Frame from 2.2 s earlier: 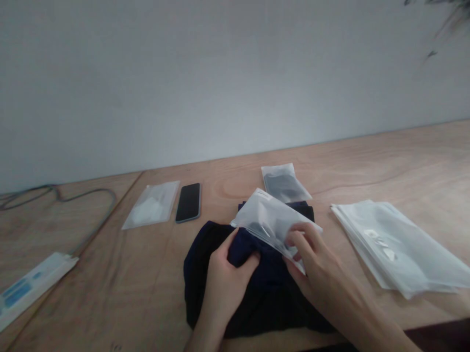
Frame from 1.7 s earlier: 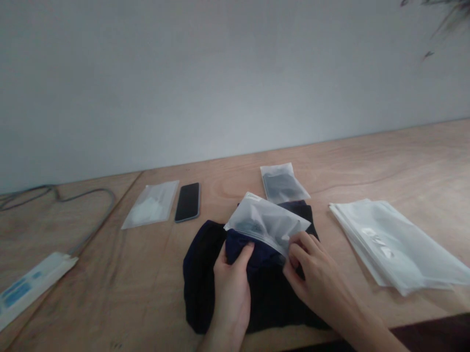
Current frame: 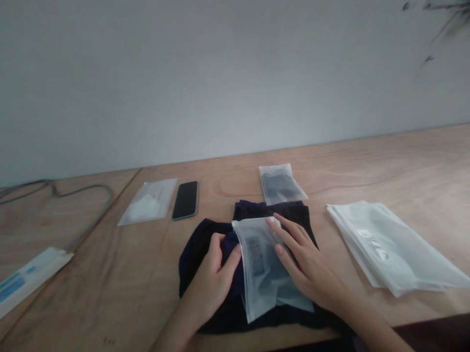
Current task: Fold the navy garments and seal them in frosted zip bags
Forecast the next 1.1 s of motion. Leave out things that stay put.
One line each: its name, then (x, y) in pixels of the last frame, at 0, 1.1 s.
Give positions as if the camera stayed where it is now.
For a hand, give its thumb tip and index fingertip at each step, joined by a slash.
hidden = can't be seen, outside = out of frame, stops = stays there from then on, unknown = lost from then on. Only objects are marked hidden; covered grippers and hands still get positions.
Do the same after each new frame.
navy garment: (253, 266) (268, 268)
left hand: (244, 244)/(241, 243) (247, 253)/(250, 250)
right hand: (278, 249)/(268, 222) (274, 261)/(263, 232)

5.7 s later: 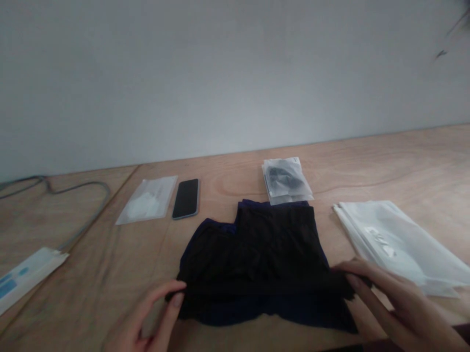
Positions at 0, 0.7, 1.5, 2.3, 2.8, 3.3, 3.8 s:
black garment: (261, 262) (265, 247) (257, 256) (290, 251) (283, 259) (304, 254) (317, 250)
right hand: (350, 286)/(331, 268) (308, 211)/(306, 206) (288, 225)/(274, 227) (266, 212)/(262, 213) (253, 218)/(252, 217) (279, 216)/(277, 217) (336, 231)/(326, 221)

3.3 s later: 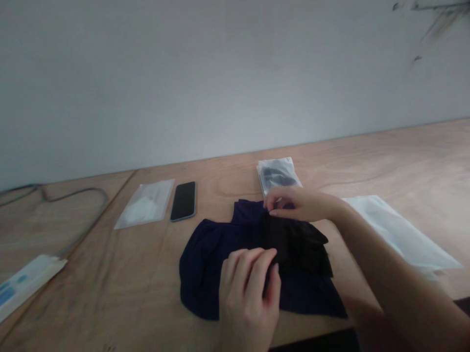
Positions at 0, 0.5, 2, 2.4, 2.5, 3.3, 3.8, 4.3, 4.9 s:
black garment: (295, 246) (308, 242) (248, 256) (248, 256) (248, 256) (249, 257) (252, 257) (253, 258) (223, 272)
frosted zip bag: (400, 233) (400, 233) hidden (370, 231) (361, 230) (296, 224) (294, 223) (290, 216) (277, 220)
left hand: (271, 264)/(280, 255) (306, 271)/(310, 259) (220, 280)/(228, 266) (214, 276)/(220, 263) (216, 275)/(221, 263) (225, 256)/(224, 251) (238, 252)/(230, 243) (243, 254)/(230, 239) (207, 273)/(204, 271)
right hand: (272, 213)/(271, 214) (326, 225)/(316, 216) unknown

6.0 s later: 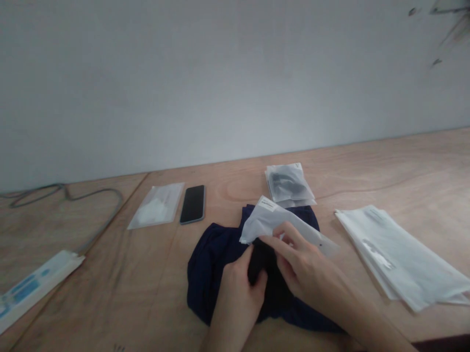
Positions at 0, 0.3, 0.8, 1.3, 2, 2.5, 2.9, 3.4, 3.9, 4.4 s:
black garment: (270, 274) (270, 273) (265, 271) (263, 275) (271, 267) (276, 269) (275, 266) (280, 270) (287, 266) (289, 265)
frosted zip bag: (286, 226) (290, 228) (278, 238) (279, 246) (277, 264) (277, 269) (275, 268) (279, 271) (288, 266) (290, 264)
left hand: (265, 266)/(269, 247) (265, 258)/(269, 247) (258, 247)/(252, 242) (266, 259)/(254, 238) (264, 249)/(261, 240) (253, 251)/(253, 255) (249, 243)/(253, 249) (241, 227)/(241, 235) (256, 231)/(256, 240) (274, 302)/(269, 320)
right hand: (283, 252)/(259, 241) (286, 259)/(261, 250) (304, 281)/(297, 284) (295, 296)/(287, 300) (287, 261)/(275, 234) (291, 265)/(278, 237) (291, 260)/(275, 245) (249, 223)/(247, 229) (258, 214)/(258, 219) (261, 206)/(261, 211)

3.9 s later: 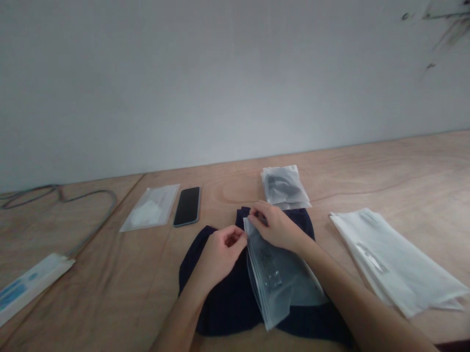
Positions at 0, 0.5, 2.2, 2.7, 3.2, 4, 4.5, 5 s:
frosted zip bag: (279, 272) (281, 270) (245, 191) stops
navy garment: (236, 293) (236, 293) (236, 293) (236, 293) (259, 272) (259, 253) (263, 252) (267, 254)
left hand: (249, 235)/(248, 245) (264, 309)/(260, 328) unknown
right hand: (251, 218)/(251, 223) (254, 209)/(254, 214) (250, 202)/(245, 192) (327, 345)/(305, 316) (340, 285)/(324, 272) (306, 221)/(304, 216) (320, 230)/(311, 228) (329, 256)/(317, 255)

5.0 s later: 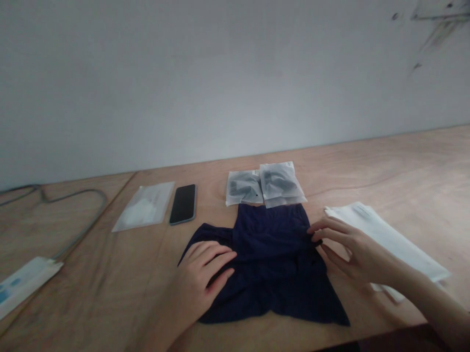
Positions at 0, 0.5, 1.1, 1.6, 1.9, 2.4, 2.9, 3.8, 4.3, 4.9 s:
navy garment: (264, 249) (247, 260) (276, 251) (269, 259) (277, 258) (301, 245) (285, 249) (258, 254) (251, 261) (250, 264)
frosted zip bag: (389, 242) (389, 242) (389, 242) (389, 242) (389, 242) (389, 242) (389, 242) (389, 242) (382, 240) (286, 217)
left hand: (228, 265)/(238, 258) (171, 301)/(170, 290) (270, 282)/(282, 281) (239, 291)/(229, 276) (246, 282)/(248, 276) (341, 297)/(345, 289) (275, 267)/(276, 251) (246, 284)/(259, 264) (224, 283)/(230, 270) (243, 272)/(232, 256)
right hand: (325, 248)/(314, 247) (209, 238)/(204, 231) (263, 215)/(251, 218) (239, 230)/(239, 225) (250, 222)/(246, 224) (319, 226)/(311, 224) (305, 252)/(294, 245) (282, 272)/(265, 256) (344, 236)/(349, 240) (283, 201)/(267, 208)

